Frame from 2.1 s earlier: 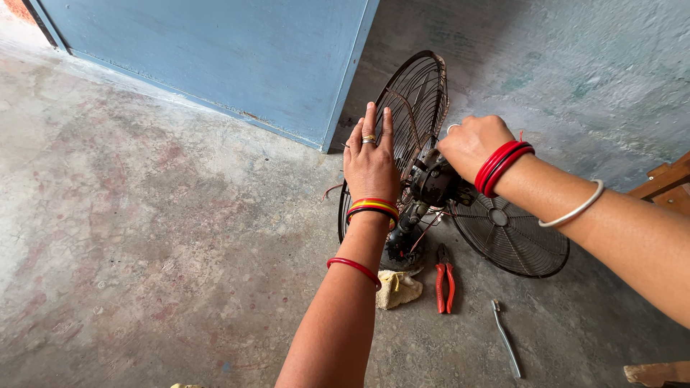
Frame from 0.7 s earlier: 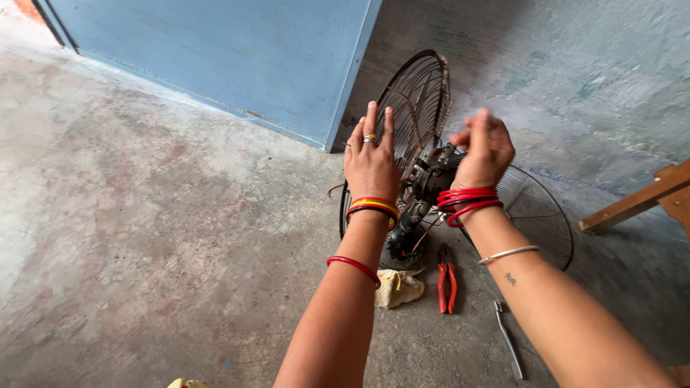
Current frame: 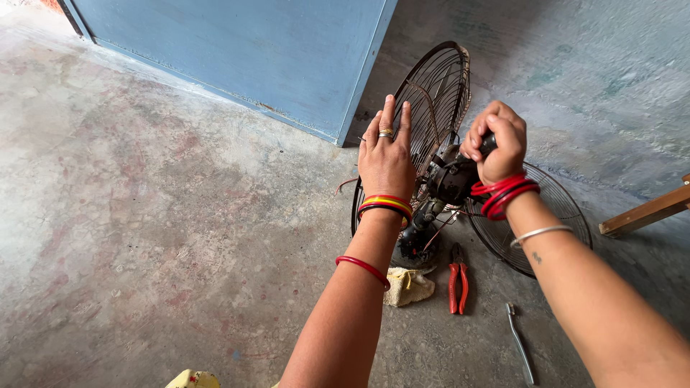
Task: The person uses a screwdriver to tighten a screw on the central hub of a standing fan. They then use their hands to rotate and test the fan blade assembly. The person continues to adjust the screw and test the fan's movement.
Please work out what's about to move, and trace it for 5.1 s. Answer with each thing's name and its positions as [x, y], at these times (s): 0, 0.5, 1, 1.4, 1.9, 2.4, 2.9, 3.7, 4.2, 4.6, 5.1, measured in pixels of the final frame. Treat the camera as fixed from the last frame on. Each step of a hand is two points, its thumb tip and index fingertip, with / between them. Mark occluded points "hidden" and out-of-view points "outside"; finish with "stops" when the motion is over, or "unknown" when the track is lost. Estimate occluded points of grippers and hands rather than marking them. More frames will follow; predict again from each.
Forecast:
black screwdriver handle: [485, 145] [495, 132] [494, 129] [490, 131] [490, 127] [482, 128] [468, 132] [474, 130] [477, 131] [480, 129] [483, 123]
left hand: [395, 150]/[406, 102] [396, 149]/[407, 103] [395, 151]/[403, 103] [413, 147]/[416, 105] [446, 184]/[446, 150] [468, 159]/[458, 151] [459, 159]/[453, 150] [465, 155]/[465, 139] [472, 157]/[465, 141] [474, 154]/[463, 139] [466, 153]/[465, 135]
right hand: [493, 116]/[488, 134] [550, 78]/[505, 121] [539, 77]/[497, 128] [528, 77]/[488, 131] [524, 72]/[491, 131] [502, 74]/[476, 126] [467, 137]/[470, 120] [463, 137]/[478, 117] [469, 141]/[475, 118] [467, 138]/[479, 115] [473, 127]/[480, 106]

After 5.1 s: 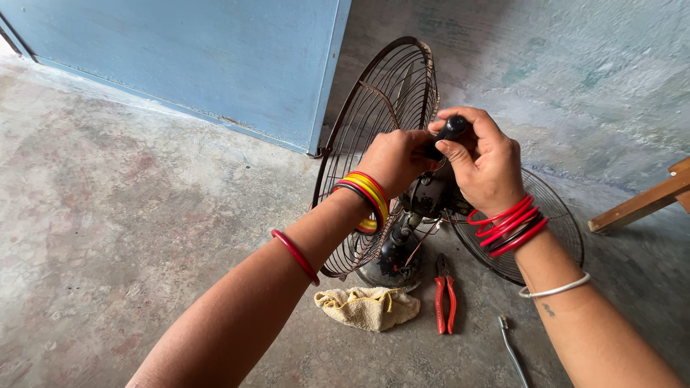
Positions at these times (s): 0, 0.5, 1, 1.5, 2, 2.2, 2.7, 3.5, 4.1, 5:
right hand: [435, 138]/[441, 114] [434, 138]/[440, 110] [438, 144]/[456, 116] [431, 147]/[456, 122] [430, 145]/[453, 119] [429, 145]/[453, 120] [425, 147]/[447, 126] [424, 146]/[428, 117] [426, 141]/[431, 112] [426, 144]/[443, 118]

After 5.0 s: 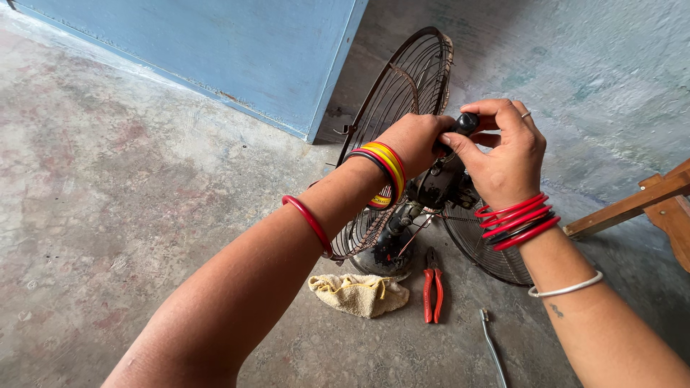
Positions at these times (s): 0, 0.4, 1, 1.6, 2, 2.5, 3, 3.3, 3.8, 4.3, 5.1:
black screwdriver handle: [463, 126] [454, 126] [449, 131] [455, 130] [461, 132] [466, 131] [469, 132] [470, 130] [463, 132] [457, 135] [463, 134]
left hand: [442, 151]/[451, 132] [443, 151]/[445, 135] [445, 154]/[447, 128] [444, 155]/[445, 136] [451, 158]/[441, 138] [449, 155]/[448, 135] [454, 158]/[453, 139] [445, 152]/[456, 137] [442, 155]/[452, 139] [444, 163]/[443, 138] [446, 157]/[449, 140]
right hand: [445, 136]/[466, 112] [441, 138]/[460, 113] [438, 144]/[451, 119] [448, 135]/[458, 112] [443, 138]/[455, 112] [455, 138]/[459, 112] [450, 142]/[466, 114] [452, 141]/[471, 120] [444, 141]/[461, 123] [443, 146]/[454, 125] [450, 144]/[459, 113]

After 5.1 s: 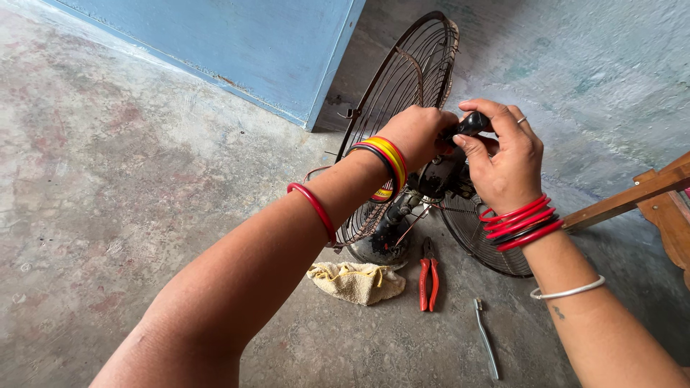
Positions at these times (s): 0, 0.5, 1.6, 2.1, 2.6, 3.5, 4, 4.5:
black screwdriver handle: [468, 125] [468, 123] [471, 123] [469, 123] [520, 115] [517, 116] [517, 119] [615, 115]
metal screwdriver shaft: hidden hidden hidden hidden [454, 139] [479, 148] [476, 162] [473, 178]
left hand: [449, 149]/[453, 132] [456, 149]/[455, 121] [449, 141]/[459, 130] [447, 144]/[455, 134] [451, 148]/[442, 144] [487, 147]/[476, 167] [490, 139]/[467, 136] [461, 182]/[451, 204]
right hand: [456, 134]/[466, 103] [450, 129]/[462, 103] [449, 132]/[468, 111] [446, 133]/[465, 109] [530, 99]/[555, 84] [559, 93]/[550, 79] [561, 99]/[549, 98] [689, 84]/[652, 82]

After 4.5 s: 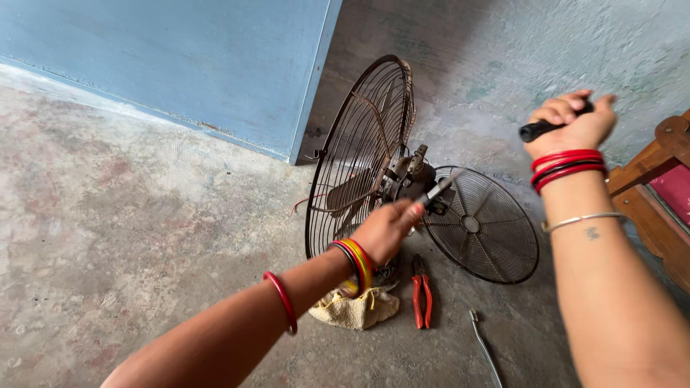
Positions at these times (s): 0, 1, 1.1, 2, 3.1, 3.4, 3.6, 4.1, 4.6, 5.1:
black screwdriver handle: [554, 121] [489, 160] [492, 163] [489, 181] [497, 174] [488, 176] [483, 182] [496, 178] [468, 139] [422, 134]
metal screwdriver shaft: [436, 191] [421, 158] [411, 161] [410, 167] [421, 164] [429, 172] [434, 175] [443, 171] [416, 173] [404, 168]
left hand: [424, 196]/[420, 217] [419, 181]/[429, 178] [419, 179]/[430, 173] [434, 176]/[430, 167] [452, 175]/[455, 168] [453, 178]/[454, 165] [444, 179]/[444, 164] [423, 169]/[433, 156] [384, 153]/[395, 139] [393, 150]/[401, 132]
right hand: [610, 88]/[576, 91] [543, 119]/[515, 132] [545, 122]/[518, 137] [535, 175]/[515, 175] [496, 166]/[504, 160] [493, 173]/[489, 165] [491, 177]/[483, 171] [501, 174]/[501, 164] [446, 149]/[473, 117] [406, 150]/[422, 117]

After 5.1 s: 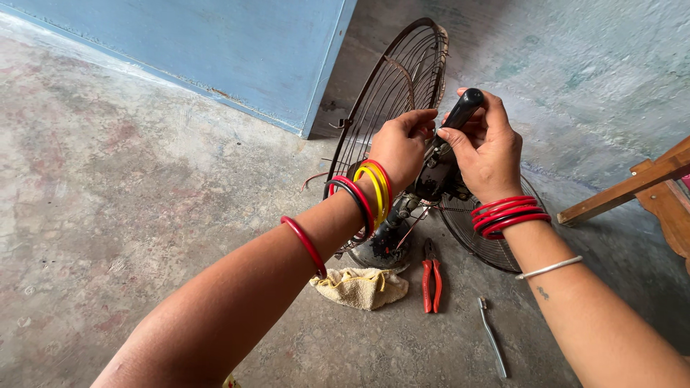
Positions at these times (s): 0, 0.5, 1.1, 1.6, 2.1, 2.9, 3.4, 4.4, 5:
black screwdriver handle: [460, 112] [456, 113] [457, 109] [458, 109] [458, 109] [458, 107] [458, 107] [497, 132] [560, 127]
metal screwdriver shaft: [437, 149] [435, 154] hidden hidden hidden hidden hidden [458, 155] [463, 164]
left hand: [425, 129]/[434, 110] [427, 129]/[440, 107] [444, 123]/[462, 93] [448, 121]/[465, 93] [449, 122]/[463, 92] [447, 122]/[465, 91] [459, 118]/[464, 89] [455, 160]/[443, 167] [451, 181]/[445, 196]
right hand: [441, 129]/[463, 93] [438, 130]/[460, 99] [440, 127]/[462, 102] [440, 128]/[462, 102] [439, 126]/[461, 101] [438, 126]/[463, 99] [434, 128]/[456, 108] [513, 115]/[503, 115] [567, 102]/[563, 105]

